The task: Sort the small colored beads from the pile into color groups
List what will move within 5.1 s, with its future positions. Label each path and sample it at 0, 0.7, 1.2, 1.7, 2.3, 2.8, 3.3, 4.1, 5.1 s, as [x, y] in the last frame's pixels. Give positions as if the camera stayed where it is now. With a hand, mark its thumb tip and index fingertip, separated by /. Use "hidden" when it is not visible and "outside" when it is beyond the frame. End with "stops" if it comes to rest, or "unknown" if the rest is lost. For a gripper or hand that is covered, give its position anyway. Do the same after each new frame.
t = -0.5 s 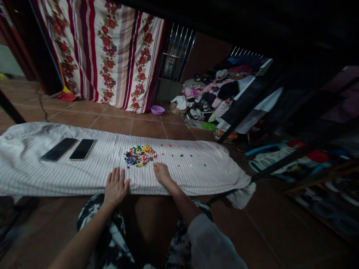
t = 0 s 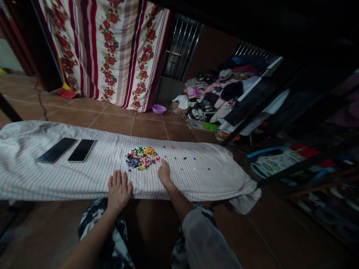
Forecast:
left hand: [129, 183]/[125, 173] [135, 178]/[130, 167] stops
right hand: [162, 167]/[160, 159] [153, 154]/[154, 150] [150, 153]/[151, 149] [136, 157]/[137, 152] [145, 146]/[143, 144] [144, 158]/[142, 154] [154, 158]/[151, 155] stops

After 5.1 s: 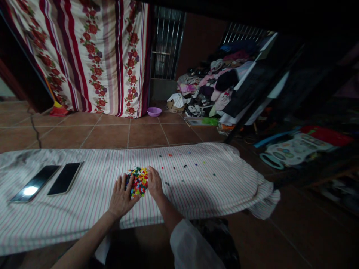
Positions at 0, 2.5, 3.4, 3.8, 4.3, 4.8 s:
dark green bead: hidden [153, 196] [148, 193] [151, 192] [163, 157] [161, 156]
left hand: [139, 195]/[132, 177] [145, 188]/[146, 179] [135, 195]/[135, 182] [135, 195]/[134, 181] [129, 193]/[130, 181] [131, 193]/[130, 181]

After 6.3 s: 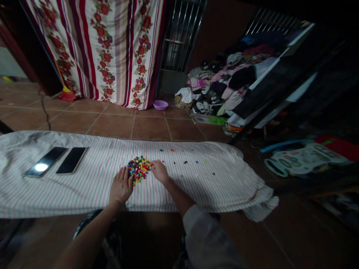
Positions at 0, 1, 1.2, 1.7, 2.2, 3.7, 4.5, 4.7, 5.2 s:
red bead: [151, 164] [163, 161] stops
yellow bead: hidden hidden hidden hidden hidden [151, 163] [184, 159] [194, 159] [201, 152]
right hand: [153, 167]/[150, 166] [163, 162]/[161, 163] [164, 162]/[160, 162] [162, 161]/[160, 160] [151, 165]/[149, 165] [151, 164]/[151, 163] [184, 160]/[182, 160] [194, 159]/[192, 159] [202, 153]/[200, 152]

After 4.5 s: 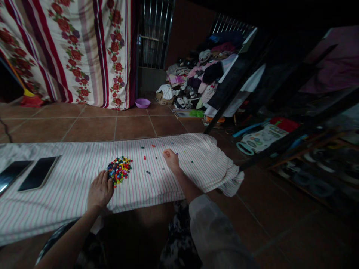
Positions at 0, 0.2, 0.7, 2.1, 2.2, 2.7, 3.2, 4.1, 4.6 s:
yellow bead: [164, 152] [174, 151] [180, 144] stops
right hand: [164, 154]/[163, 154] [174, 151]/[172, 151] [181, 144]/[179, 144] [181, 142]/[179, 142] [178, 143]/[175, 143] [142, 162]/[138, 162] [130, 169]/[126, 171] [128, 171]/[126, 172] [128, 169]/[126, 167]

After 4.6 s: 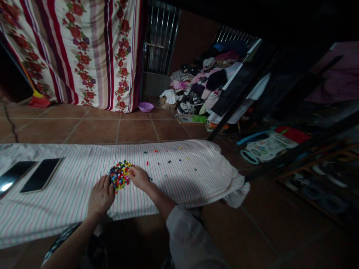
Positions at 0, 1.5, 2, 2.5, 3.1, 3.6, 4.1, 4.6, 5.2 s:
yellow bead: [128, 171] [184, 149] stops
right hand: [130, 175]/[128, 172] [184, 150]/[181, 149] [181, 149]/[179, 149] [182, 150]/[180, 148] [182, 150]/[181, 149] [178, 148]/[176, 147] [140, 172]/[135, 171] [132, 179]/[128, 176] [132, 180]/[129, 180]

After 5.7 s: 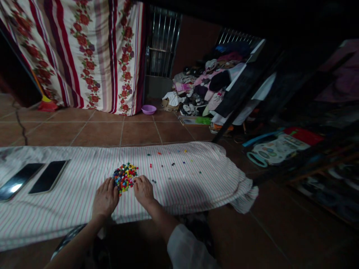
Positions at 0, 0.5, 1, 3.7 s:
white bead: [134, 181] [135, 181] [135, 181] [187, 178]
right hand: [136, 184]/[133, 182] [137, 185]/[134, 182] [137, 185]/[134, 182] [191, 180]/[187, 176]

